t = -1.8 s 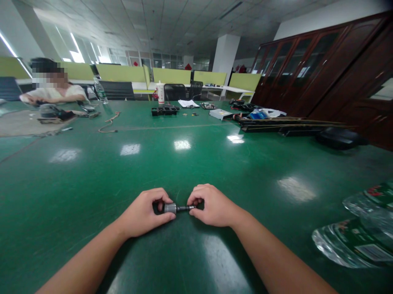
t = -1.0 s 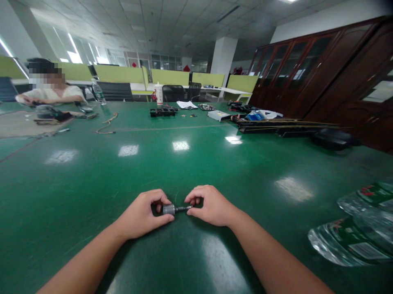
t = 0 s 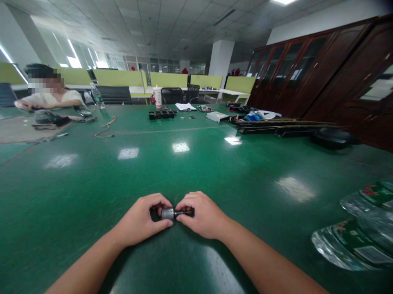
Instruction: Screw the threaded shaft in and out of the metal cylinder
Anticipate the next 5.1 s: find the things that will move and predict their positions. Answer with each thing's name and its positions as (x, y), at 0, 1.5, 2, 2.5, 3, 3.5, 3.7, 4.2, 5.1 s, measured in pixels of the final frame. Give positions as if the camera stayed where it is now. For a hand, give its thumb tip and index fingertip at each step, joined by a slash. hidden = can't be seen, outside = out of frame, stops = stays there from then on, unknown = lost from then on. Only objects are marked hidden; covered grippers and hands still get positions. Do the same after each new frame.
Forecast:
black coil spring: (184, 213) (185, 214) (190, 213) (202, 206) (188, 214) (187, 214) (185, 214) (186, 215) (190, 215)
right hand: (178, 219)/(177, 214) (178, 220)/(176, 215) (183, 219)/(182, 215) (198, 212)/(197, 209) (185, 221)/(179, 214) (182, 219)/(177, 215) (180, 220)/(175, 214) (180, 220)/(177, 217) (186, 220)/(183, 217)

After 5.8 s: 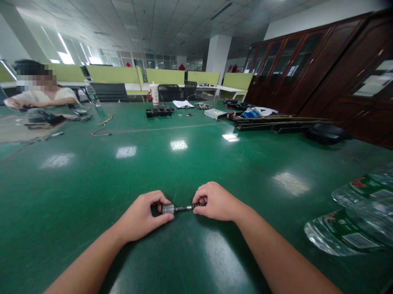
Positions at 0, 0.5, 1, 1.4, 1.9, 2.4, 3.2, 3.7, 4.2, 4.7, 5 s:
black coil spring: (199, 205) (195, 205) (187, 211) (185, 212) (185, 213) (187, 212) (193, 210) (198, 205) (185, 208) stops
right hand: (194, 211)/(194, 208) (190, 215)/(184, 209) (183, 215)/(176, 212) (179, 217)/(173, 212) (181, 218)/(177, 214) (182, 219)/(180, 215) (187, 216)/(187, 214) (194, 212)/(192, 208) (181, 215)/(176, 210) stops

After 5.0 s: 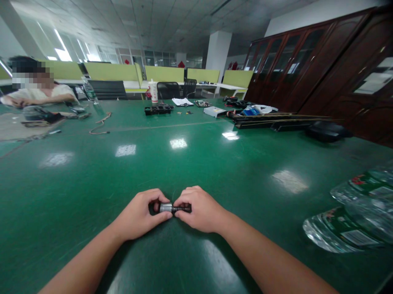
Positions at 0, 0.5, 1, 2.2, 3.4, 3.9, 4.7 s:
right hand: (176, 214)/(173, 211) (179, 215)/(177, 212) (182, 215)/(184, 210) (179, 214)/(175, 207) (177, 213)/(174, 208) (179, 212)/(175, 208) (182, 213)/(181, 209)

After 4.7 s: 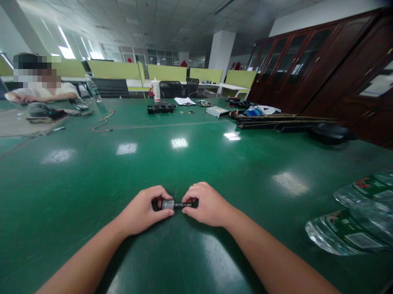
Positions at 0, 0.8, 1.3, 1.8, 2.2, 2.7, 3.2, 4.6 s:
right hand: (183, 211)/(183, 207) (188, 208)/(183, 203) (183, 211)/(177, 208) (182, 212)/(177, 208) (179, 214)/(176, 208) (179, 213)/(177, 209) (181, 212)/(178, 209) (184, 212)/(178, 205)

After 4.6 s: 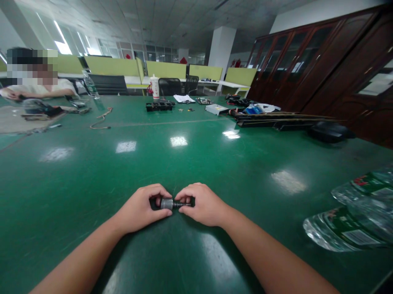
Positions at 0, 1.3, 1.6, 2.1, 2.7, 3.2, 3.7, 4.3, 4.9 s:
black coil spring: (185, 204) (185, 204) (186, 204) (191, 203) (200, 194) (196, 197) (184, 202) stops
right hand: (182, 209)/(177, 202) (178, 210)/(175, 207) (180, 210)/(176, 207) (185, 209)/(182, 207) (197, 198)/(194, 197) (189, 205)/(185, 202) (179, 207)/(175, 204) (177, 208)/(173, 205) (182, 208)/(178, 206)

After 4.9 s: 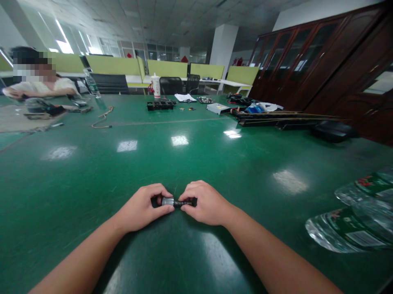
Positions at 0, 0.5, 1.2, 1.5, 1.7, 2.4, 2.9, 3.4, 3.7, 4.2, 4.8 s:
black coil spring: (187, 203) (192, 202) (198, 197) (190, 202) (187, 202) (186, 202) (184, 202) (185, 202) (187, 203) (188, 204) (190, 203)
right hand: (183, 207)/(179, 205) (188, 207)/(184, 205) (196, 202)/(192, 201) (187, 207)/(179, 201) (184, 207)/(177, 202) (183, 207)/(177, 203) (179, 208)/(174, 203) (180, 208)/(176, 205) (181, 207)/(177, 205) (181, 211)/(179, 205) (184, 208)/(183, 205)

